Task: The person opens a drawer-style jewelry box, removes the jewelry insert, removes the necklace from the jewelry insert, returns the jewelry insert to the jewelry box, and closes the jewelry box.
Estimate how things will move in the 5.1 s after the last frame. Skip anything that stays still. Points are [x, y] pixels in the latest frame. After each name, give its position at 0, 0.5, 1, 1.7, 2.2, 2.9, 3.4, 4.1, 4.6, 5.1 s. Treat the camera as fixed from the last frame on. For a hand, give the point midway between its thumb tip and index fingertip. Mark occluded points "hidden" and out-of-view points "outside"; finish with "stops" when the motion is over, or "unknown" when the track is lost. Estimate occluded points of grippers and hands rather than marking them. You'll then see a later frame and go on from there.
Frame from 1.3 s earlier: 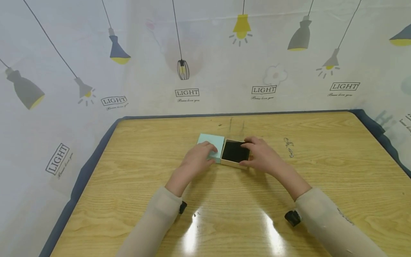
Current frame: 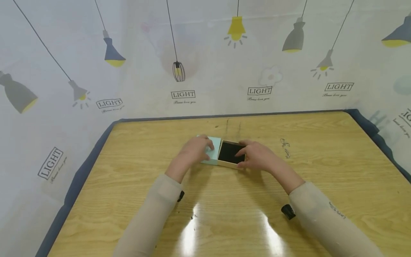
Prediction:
light blue jewelry box sleeve: [207, 149] [208, 150] [207, 149] [207, 150] [206, 148] [207, 142] [208, 136] stops
tan box drawer with black insert: [232, 154] [232, 154] [231, 154] [232, 154] [230, 152] [230, 143] [230, 137] [229, 136] [225, 136] [221, 136]
left hand: [212, 154] [212, 153] [212, 152] [211, 150] [210, 148] [211, 142] [212, 136] stops
right hand: [236, 161] [235, 160] [235, 159] [236, 160] [234, 156] [231, 147] [230, 142] [232, 134] [228, 133] [220, 129]

